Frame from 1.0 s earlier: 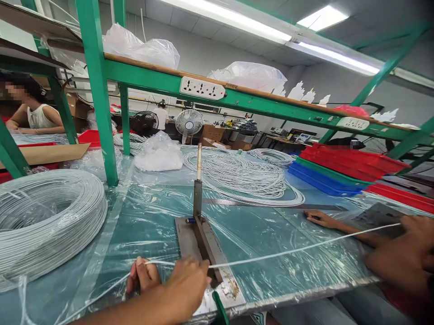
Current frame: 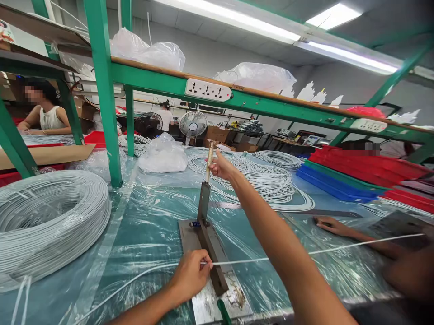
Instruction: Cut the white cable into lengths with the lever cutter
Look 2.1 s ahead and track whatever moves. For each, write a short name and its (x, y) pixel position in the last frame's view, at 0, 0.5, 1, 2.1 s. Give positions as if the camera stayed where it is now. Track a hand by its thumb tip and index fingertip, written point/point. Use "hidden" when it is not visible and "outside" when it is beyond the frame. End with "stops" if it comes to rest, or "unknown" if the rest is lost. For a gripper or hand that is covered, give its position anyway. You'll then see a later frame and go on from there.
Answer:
cutter lever with brass-coloured handle: (207, 178) (255, 237) (252, 281) (251, 284)
white cable: (209, 264) (211, 257) (210, 257) (198, 253)
left hand: (209, 263)/(211, 269) (209, 257)/(206, 261) (209, 256)/(206, 261) (208, 251)/(201, 259)
right hand: (217, 149)/(206, 160) (265, 230)/(269, 243) (265, 318)/(259, 310) (265, 316)/(248, 290)

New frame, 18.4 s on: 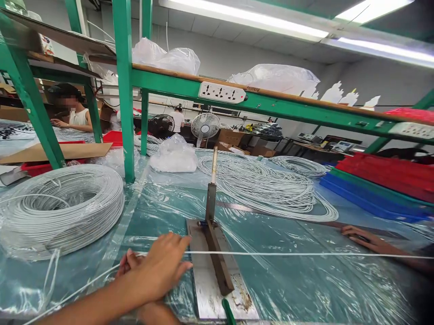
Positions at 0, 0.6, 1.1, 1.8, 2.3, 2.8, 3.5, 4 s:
cutter lever with brass-coloured handle: (213, 180) (213, 180) (217, 178) (263, 246) (256, 275) (255, 278) (236, 209) (227, 179)
white cable: (186, 253) (211, 260) (208, 249) (216, 257) (215, 253) (214, 253) (204, 249) (196, 273)
left hand: (185, 265)/(189, 243) (214, 261)/(210, 263) (212, 251)/(211, 251) (219, 255)/(211, 261) (216, 253)/(208, 257) (216, 253)/(209, 258) (218, 251)/(208, 256) (219, 267)/(217, 288)
right hand: (130, 242)/(121, 265) (216, 174)/(210, 179) (225, 151)/(215, 162) (276, 249)/(257, 238) (265, 302)/(260, 298) (255, 305)/(258, 308) unknown

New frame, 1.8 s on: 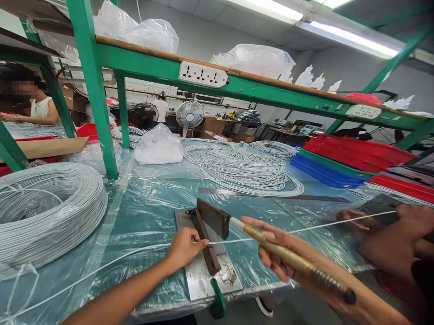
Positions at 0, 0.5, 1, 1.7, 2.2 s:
cutter lever with brass-coloured handle: (245, 228) (240, 255) (239, 258) (220, 196) (212, 167)
white cable: (203, 243) (203, 239) (202, 240) (192, 238) (184, 264)
left hand: (207, 241)/(199, 248) (204, 239)/(197, 244) (204, 239)/(197, 245) (205, 238)/(196, 244) (206, 255)/(205, 274)
right hand: (257, 231)/(241, 221) (248, 279)/(244, 276) (240, 285)/(243, 284) unknown

